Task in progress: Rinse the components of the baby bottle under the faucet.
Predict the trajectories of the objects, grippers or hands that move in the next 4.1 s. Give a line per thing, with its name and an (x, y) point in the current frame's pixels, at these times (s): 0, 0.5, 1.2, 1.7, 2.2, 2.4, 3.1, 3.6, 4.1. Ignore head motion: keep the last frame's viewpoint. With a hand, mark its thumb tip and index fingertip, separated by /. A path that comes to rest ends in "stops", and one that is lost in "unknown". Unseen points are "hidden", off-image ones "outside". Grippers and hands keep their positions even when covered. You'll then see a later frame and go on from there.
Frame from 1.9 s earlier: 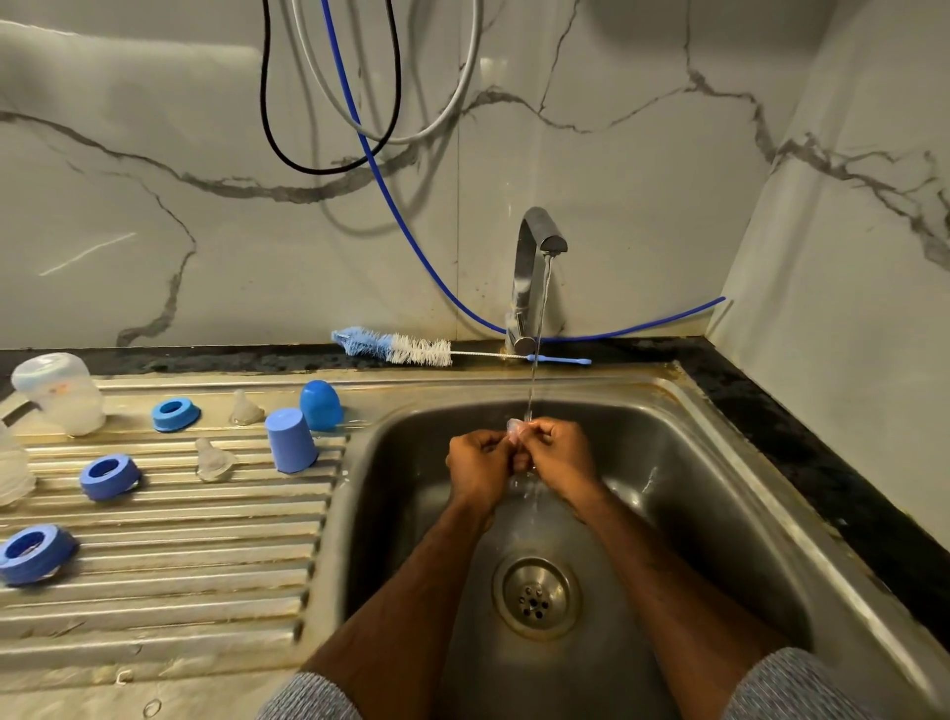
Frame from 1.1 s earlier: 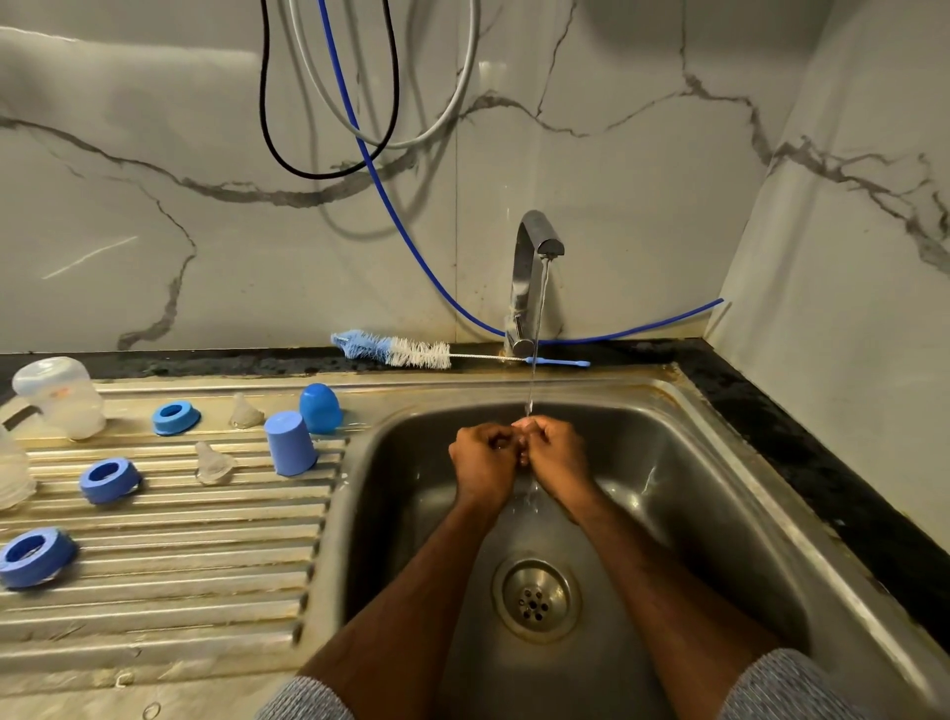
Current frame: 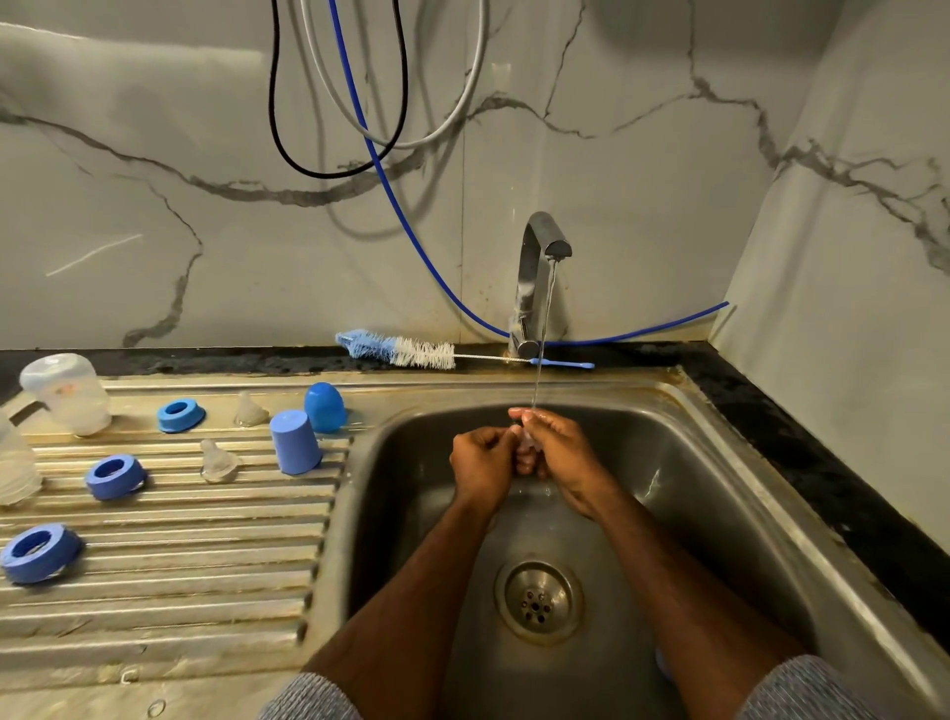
clear silicone bottle nipple: (524, 439) (530, 433) (521, 438) (523, 439) (517, 440) (520, 439) (526, 418) (315, 464) (164, 514)
left hand: (515, 432)/(525, 438) (516, 439)/(523, 423) (512, 449)/(522, 446) (507, 457)/(523, 443) (506, 444)/(521, 449) (511, 448)/(523, 442) (453, 446)/(457, 455) (192, 486)/(169, 522) (36, 548)/(21, 580)
right hand: (527, 417)/(509, 414) (520, 438)/(518, 427) (516, 442)/(517, 428) (520, 439)/(518, 433) (525, 441)/(529, 425) (522, 444)/(531, 422) (514, 433)/(521, 416) (313, 481)/(293, 452) (149, 535)/(138, 485)

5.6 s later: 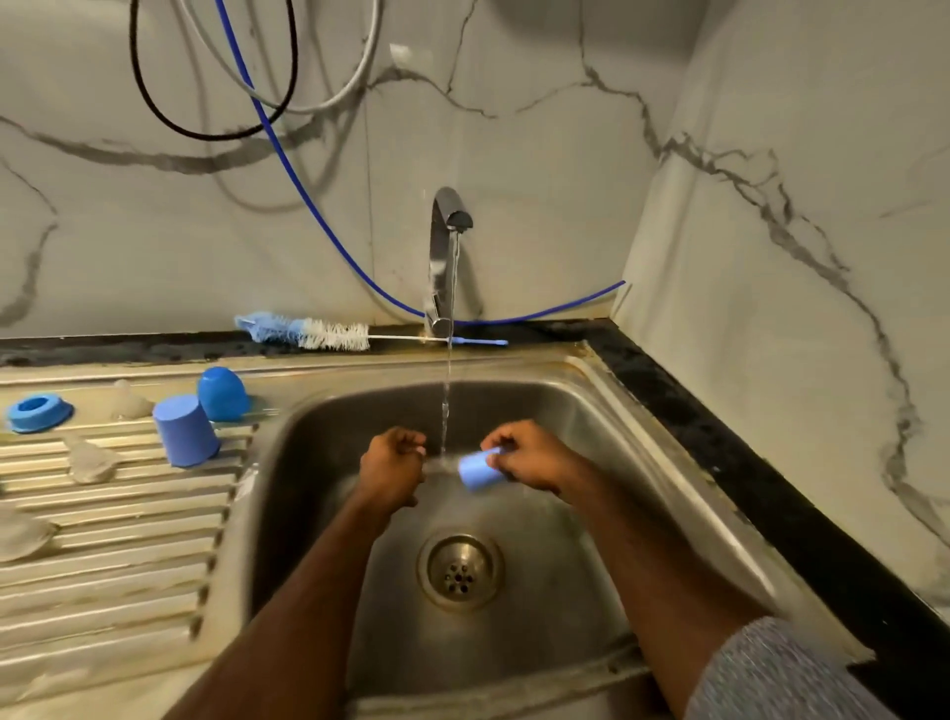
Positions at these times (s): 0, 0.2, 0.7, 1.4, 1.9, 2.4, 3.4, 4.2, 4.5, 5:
periwinkle blue bottle cap: (481, 469) (435, 416) (444, 419) (435, 410) (439, 405) (434, 401) (441, 405) (433, 416) (444, 416) (442, 427)
left hand: (417, 451)/(427, 442) (428, 441)/(427, 407) (424, 413)/(450, 430) (408, 411)/(440, 418) (416, 404)/(443, 408) (420, 401)/(438, 404) (418, 412)/(458, 424) (453, 422)/(439, 412) (424, 414)/(432, 427) (409, 450)/(423, 441)
right hand: (493, 462)/(485, 455) (446, 401)/(438, 403) (426, 402)/(423, 399) (446, 386)/(425, 382) (448, 378)/(428, 381) (442, 378)/(432, 382) (441, 399)/(429, 377) (449, 445)/(434, 406) (435, 434)/(442, 410) (427, 448)/(440, 432)

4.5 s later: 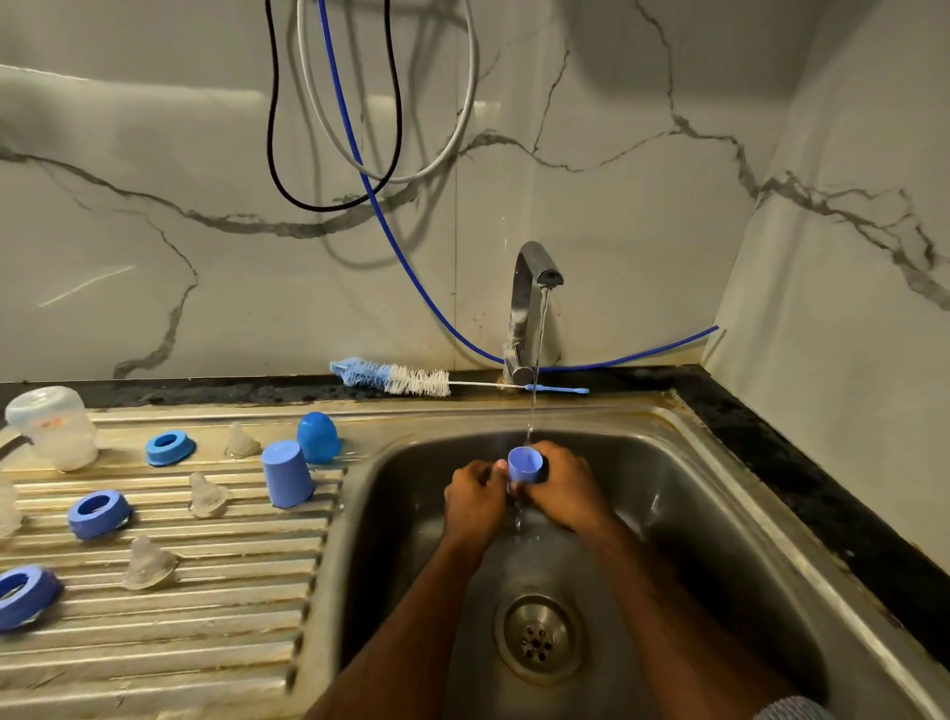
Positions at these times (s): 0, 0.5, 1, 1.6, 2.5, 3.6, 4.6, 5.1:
left hand: (503, 463)/(510, 478) (487, 499)/(502, 491) (509, 499)/(510, 467) (526, 478)/(510, 443) (511, 460)/(516, 475) (530, 489)/(516, 461) (509, 487)/(502, 453) (480, 485)/(492, 466)
right hand: (513, 484)/(520, 459) (505, 498)/(518, 482) (513, 476)/(517, 436) (549, 467)/(519, 503) (517, 446)/(509, 448) (519, 457)/(524, 449) (516, 491)/(509, 459) (512, 492)/(522, 468)

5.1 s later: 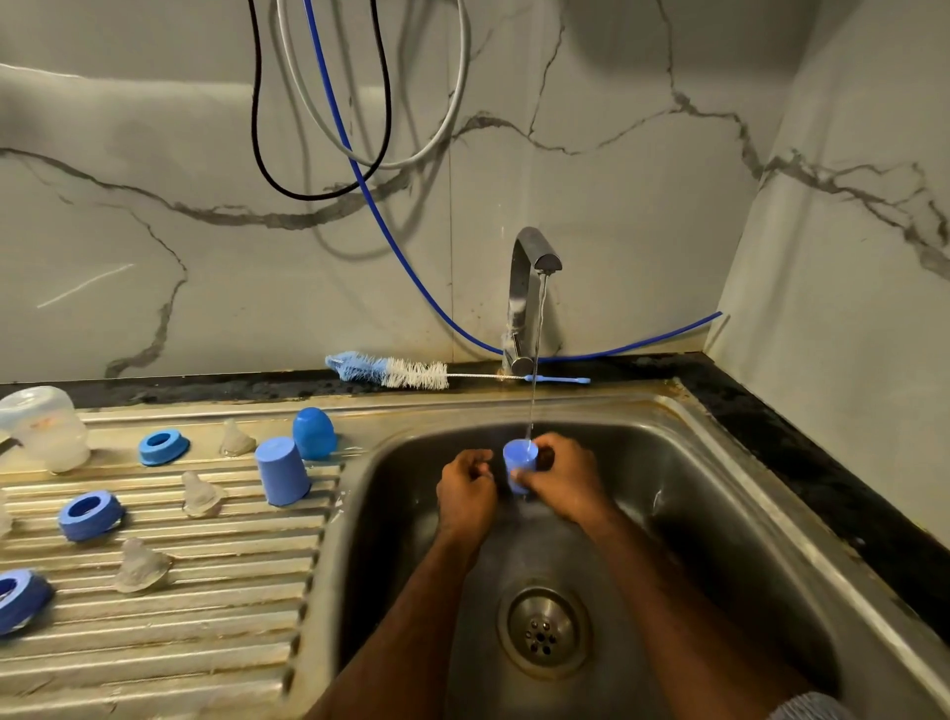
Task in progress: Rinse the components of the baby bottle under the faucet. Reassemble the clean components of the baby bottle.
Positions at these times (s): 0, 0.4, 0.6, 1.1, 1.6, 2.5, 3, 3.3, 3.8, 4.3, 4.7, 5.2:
periwinkle blue bottle cap: (521, 465) (520, 466) (524, 461) (528, 477) (527, 466) (519, 467) (498, 464) (409, 465) (245, 532) (244, 546) stops
left hand: (481, 479)/(492, 459) (497, 488)/(504, 476) (513, 471)/(515, 456) (511, 458)/(509, 442) (516, 479)/(512, 496) (512, 367)/(518, 334) (439, 455)/(445, 456) (306, 504)/(312, 512) (116, 574)/(120, 583) (104, 600)/(111, 613) (57, 616)/(50, 644) outside
right hand: (513, 485)/(523, 461) (514, 475)/(522, 458) (531, 451)/(519, 459) (542, 455)/(528, 504) (517, 453)/(520, 441) (513, 480)/(529, 456) (488, 477)/(495, 444) (405, 494)/(405, 444) (228, 561)/(242, 481) (244, 597)/(268, 496) (318, 545)/(313, 536) (167, 542)/(137, 554)

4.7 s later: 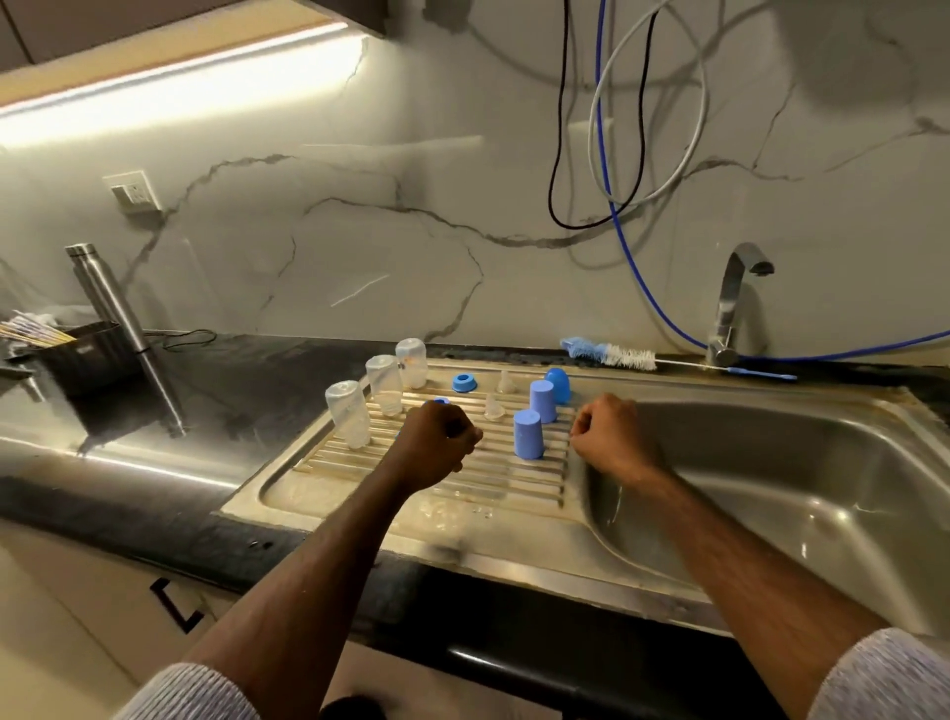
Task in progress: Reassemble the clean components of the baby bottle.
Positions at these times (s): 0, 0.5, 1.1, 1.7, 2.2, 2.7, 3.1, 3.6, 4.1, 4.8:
light blue screw ring: (465, 383) (465, 383) (465, 383) (459, 375) (529, 346) (529, 355) (525, 377) (519, 378) (506, 381) (517, 371)
clear silicone bottle nipple: (505, 383) (505, 383) hidden hidden hidden (502, 360) (484, 364) (478, 372) (489, 383) (500, 368)
left hand: (474, 429)/(469, 442) (442, 411)/(440, 421) (432, 375)/(434, 381) (442, 375)/(442, 380) (502, 374)/(503, 357) (492, 356)/(494, 356) (479, 361)/(475, 361) (478, 361)/(489, 353) (488, 367)/(502, 373) (500, 376)/(506, 364)
right hand: (578, 439)/(576, 433) (509, 413)/(500, 413) (471, 378)/(464, 372) (463, 385)/(461, 366) (523, 358)/(532, 330) (524, 366)/(533, 344) (520, 390)/(526, 362) (512, 391)/(522, 361) (502, 396)/(512, 364) (510, 384)/(524, 355)

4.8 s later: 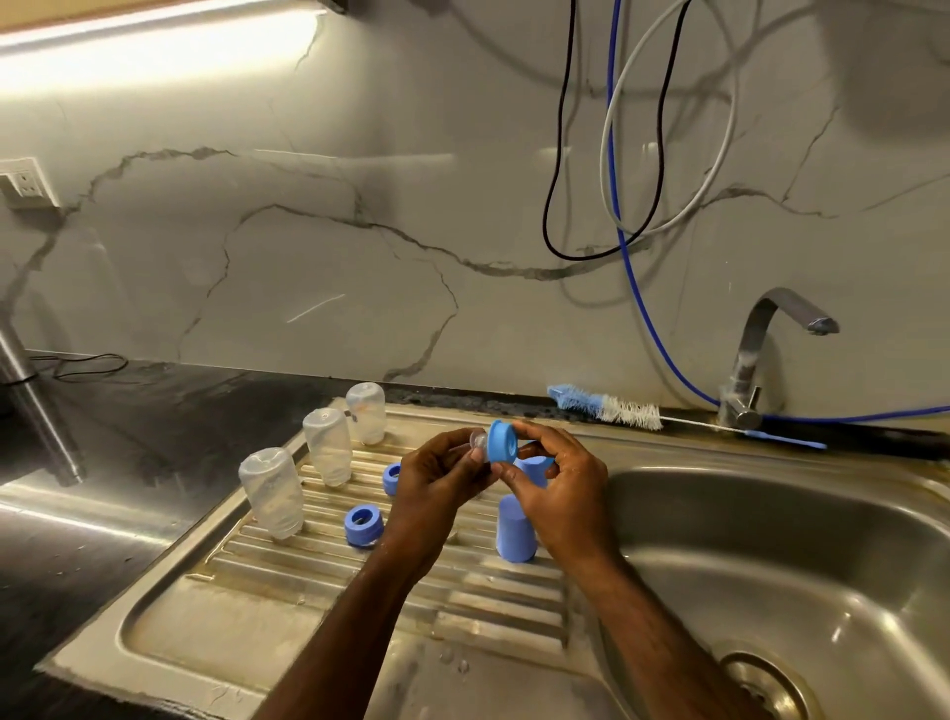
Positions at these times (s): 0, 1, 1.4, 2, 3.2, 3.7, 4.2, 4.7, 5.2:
light blue screw ring: (502, 442) (499, 444) (492, 445) (493, 453) (487, 461) (492, 449) (485, 462) (485, 452) (486, 464)
clear silicone bottle nipple: (481, 442) (514, 447) (507, 450) (506, 453) (505, 456) (508, 450) (506, 460) (509, 455) (504, 462)
left hand: (480, 451)/(488, 433) (476, 449)/(498, 448) (488, 455)/(497, 441) (495, 461)/(494, 424) (472, 440)/(497, 446) (502, 476)/(491, 420) (491, 461)/(498, 444) stops
right hand: (494, 462)/(513, 423) (494, 464)/(511, 429) (507, 462)/(509, 438) (517, 445)/(508, 430) (505, 461)/(506, 442) (512, 450)/(513, 434) (519, 446)/(513, 448) (507, 463)/(505, 439) (510, 453)/(508, 442)

